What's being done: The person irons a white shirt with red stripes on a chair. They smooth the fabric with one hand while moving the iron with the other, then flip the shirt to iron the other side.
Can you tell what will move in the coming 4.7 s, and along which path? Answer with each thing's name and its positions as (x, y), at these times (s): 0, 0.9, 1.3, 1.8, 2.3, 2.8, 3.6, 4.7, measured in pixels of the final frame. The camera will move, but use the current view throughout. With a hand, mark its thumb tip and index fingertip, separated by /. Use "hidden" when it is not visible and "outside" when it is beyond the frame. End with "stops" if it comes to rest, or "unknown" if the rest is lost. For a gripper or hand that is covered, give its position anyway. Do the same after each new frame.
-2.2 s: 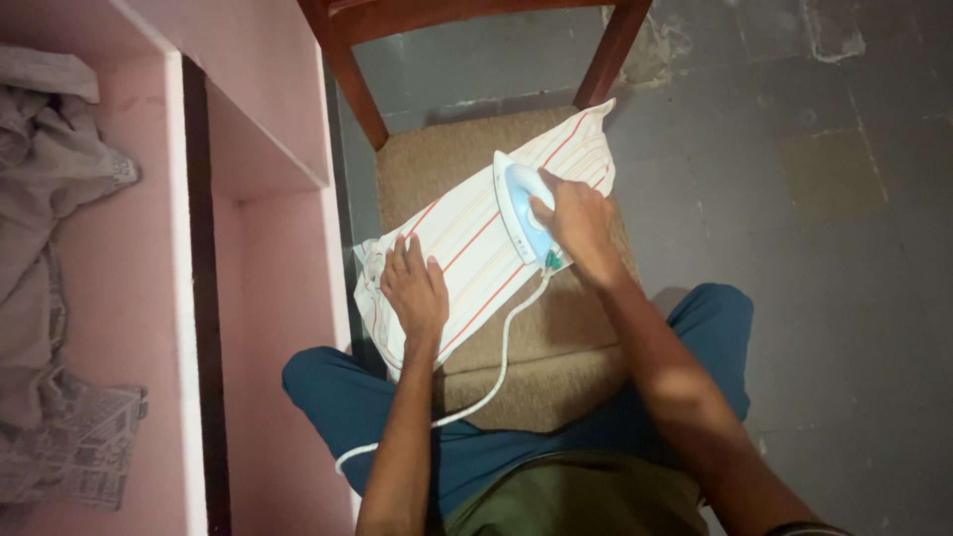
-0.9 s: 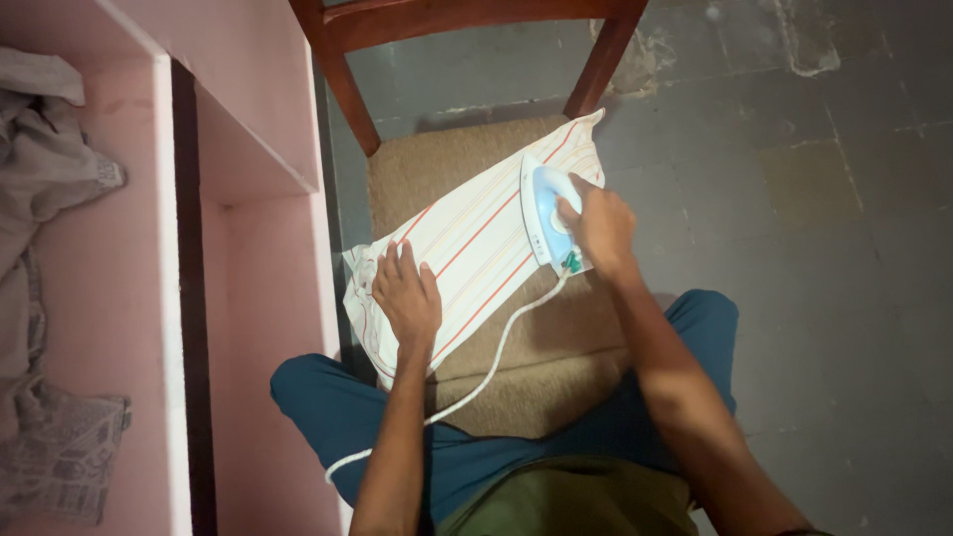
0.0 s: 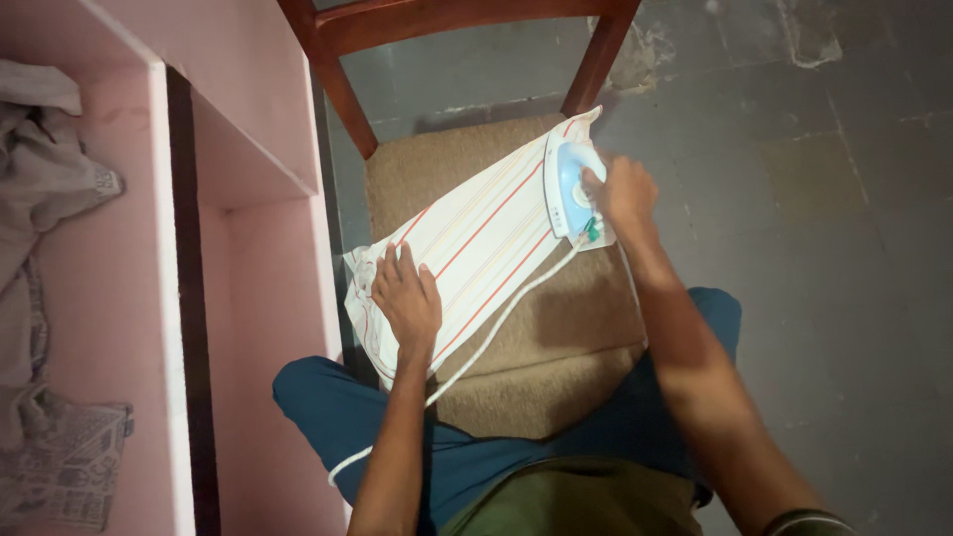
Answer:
blue and white iron: (575, 189) (588, 193) (587, 177) (599, 176) (576, 198) (472, 224) (67, 308) (41, 287)
left hand: (423, 269)/(403, 244) (425, 270)/(404, 245) (426, 271)/(405, 246) (427, 273)/(406, 248) (474, 251)/(472, 239) (497, 258)/(482, 248) (159, 338)/(131, 326) (170, 308)/(76, 354)
right hand: (581, 175)/(597, 161) (598, 178)/(611, 160) (600, 160)/(612, 148) (617, 156)/(633, 144) (588, 232)/(612, 206) (481, 291)/(495, 260) (521, 245)/(535, 209) (528, 246)/(537, 216)

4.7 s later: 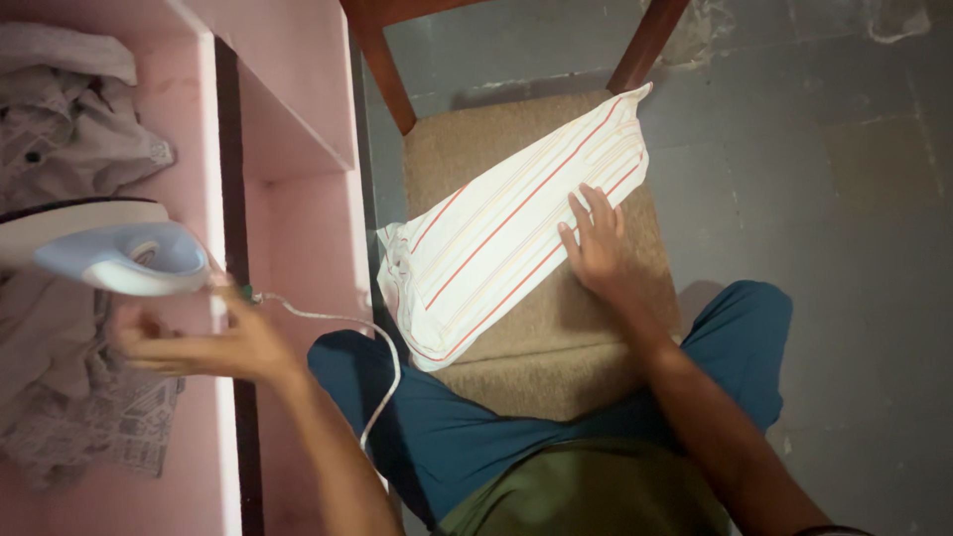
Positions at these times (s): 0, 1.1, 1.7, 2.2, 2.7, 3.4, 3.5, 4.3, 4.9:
white shirt with red stripes: (509, 232) (516, 215) (542, 246) (583, 237) (645, 240) (513, 194) (513, 220) (542, 214) (537, 248)
left hand: (219, 274)/(135, 314) (489, 246)/(491, 241) (517, 262)/(501, 248) (532, 254)/(532, 236) (541, 268)/(538, 244) (357, 96)/(323, 57) (389, 168)/(352, 142) (451, 280)/(458, 288) (421, 243)/(397, 209)
right hand: (563, 230)/(574, 200) (538, 256)/(559, 194) (619, 199)/(608, 182) (771, 152)/(774, 132) (947, 120)/outside (719, 112)/(757, 62) (673, 189)/(708, 155) (762, 193)/(759, 187) (671, 234)/(691, 191)

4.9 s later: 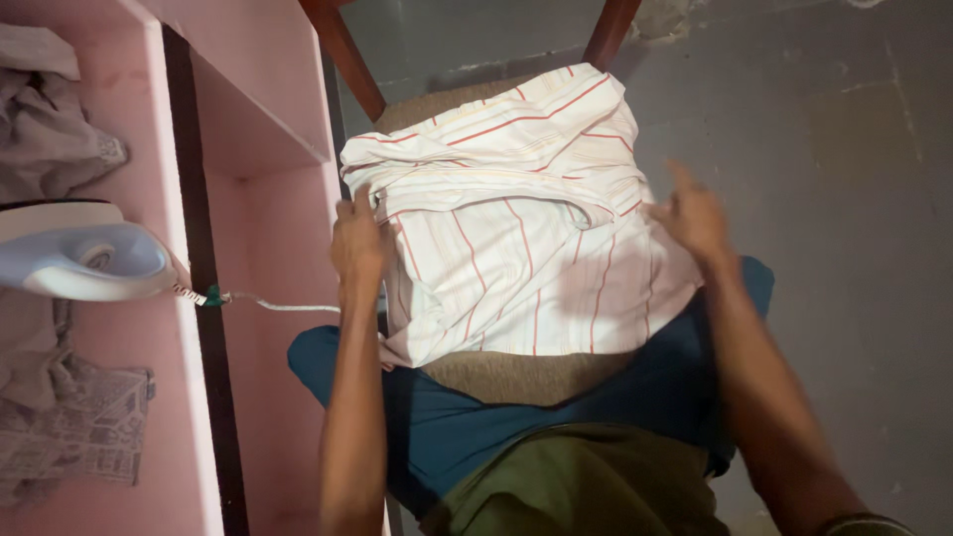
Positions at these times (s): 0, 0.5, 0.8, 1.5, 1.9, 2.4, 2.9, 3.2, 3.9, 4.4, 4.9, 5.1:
white shirt with red stripes: (514, 231) (506, 225) (498, 222) (501, 223) (501, 223) (519, 225) (531, 229) (507, 188) (511, 207) (506, 205) stops
left hand: (396, 230)/(369, 196) (377, 203)/(379, 195) (355, 187)/(336, 156) (377, 152)/(357, 132) (339, 182)/(329, 150) (341, 216)/(362, 198) (362, 237)/(374, 233) (302, 135)/(300, 116) (396, 183)/(379, 167) (341, 122)/(333, 114) (397, 180)/(385, 150) (452, 292)/(428, 275)
right hand: (653, 211)/(672, 166) (610, 173)/(612, 165) (584, 166)/(599, 134) (670, 134)/(670, 132) (610, 150)/(616, 111) (727, 106)/(721, 101) (748, 94)/(750, 90) (727, 46)/(732, 32) (588, 162)/(612, 126) (646, 75)/(652, 72) (592, 162)/(614, 118) (614, 269)/(616, 223)

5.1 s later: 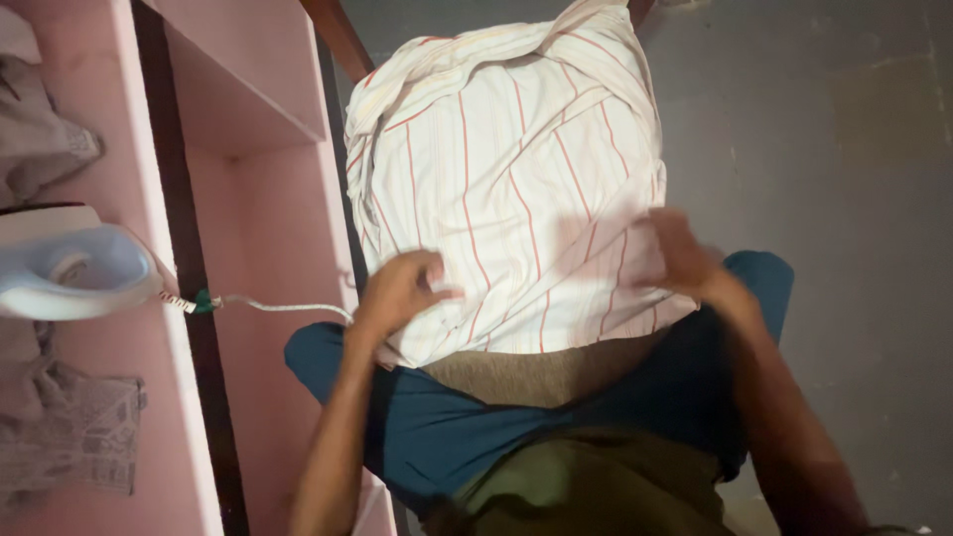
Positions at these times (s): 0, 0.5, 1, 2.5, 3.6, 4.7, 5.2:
white shirt with red stripes: (509, 194) (508, 187) (523, 221) (528, 235) (523, 232) stops
left hand: (455, 296)/(428, 278) (420, 315)/(420, 295) (435, 353)/(430, 321) (411, 267)/(412, 257) (426, 170)/(404, 146) (416, 127)/(380, 90) (403, 131)/(380, 99)
right hand: (626, 266)/(628, 217) (655, 306)/(658, 275) (732, 322)/(714, 318) (671, 238)/(677, 218) (615, 79)/(623, 61) (556, 148)/(575, 107) (600, 104)/(607, 67)

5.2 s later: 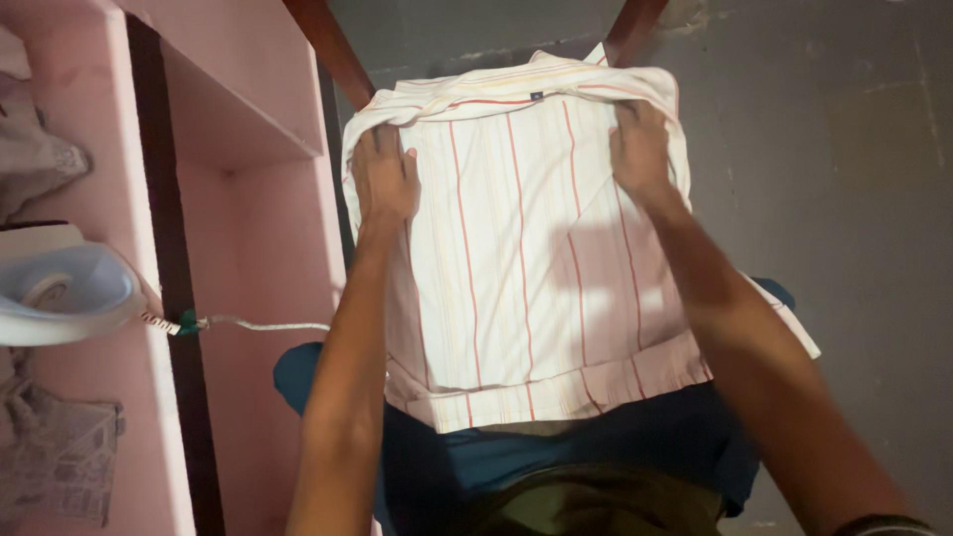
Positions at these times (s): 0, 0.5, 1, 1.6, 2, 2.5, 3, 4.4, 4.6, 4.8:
left hand: (413, 153)/(390, 121) (417, 149)/(391, 123) (409, 149)/(384, 115) (430, 198)/(398, 163) (485, 298)/(470, 273) (558, 396)/(562, 390) (535, 423)/(531, 404) (418, 363)/(431, 351) (421, 271)/(419, 254) (462, 267)/(439, 223)
right hand: (612, 131)/(619, 95) (601, 119)/(618, 89) (613, 105)/(634, 84) (633, 190)/(649, 164) (670, 260)/(683, 280) (707, 310)/(718, 312) (665, 292)/(672, 289) (674, 264)/(685, 246) (618, 236)/(635, 192) (612, 222)/(628, 177)

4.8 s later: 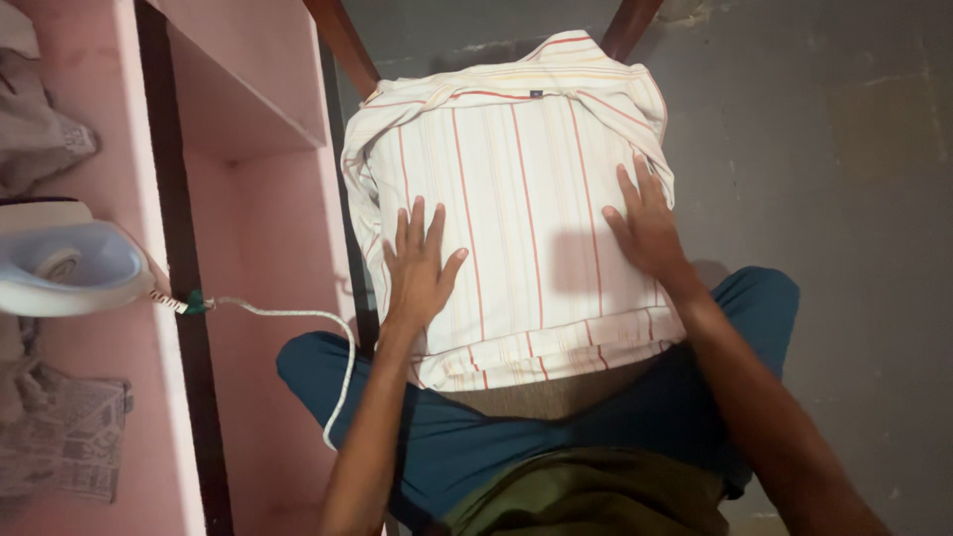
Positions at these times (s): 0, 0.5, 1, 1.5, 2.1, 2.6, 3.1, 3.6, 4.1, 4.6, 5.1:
blue and white iron: (63, 261) (63, 261) (63, 261) (63, 261) (20, 251) (136, 202) (487, 229) (503, 231) (486, 210) (477, 183) (455, 158)
white shirt with red stripes: (515, 223) (515, 223) (523, 227) (521, 247) (527, 253) stops
left hand: (461, 251)/(440, 209) (453, 195)/(432, 159) (498, 374)/(484, 354) (495, 423)/(502, 409) (121, 250)/(73, 275) (240, 257)/(198, 242) (507, 253)/(498, 248) (444, 176)/(447, 171) (414, 126)/(427, 82) (400, 163)/(403, 159) (405, 205)/(406, 195)
right hand: (606, 210)/(622, 166) (612, 141)/(637, 102) (606, 366)/(593, 339) (619, 414)/(609, 418) (579, 288)/(581, 270) (560, 303)/(558, 284) (491, 307)/(512, 242) (506, 255)/(525, 203) (492, 234)/(509, 176) (485, 197)/(497, 145) (462, 178)/(473, 122)

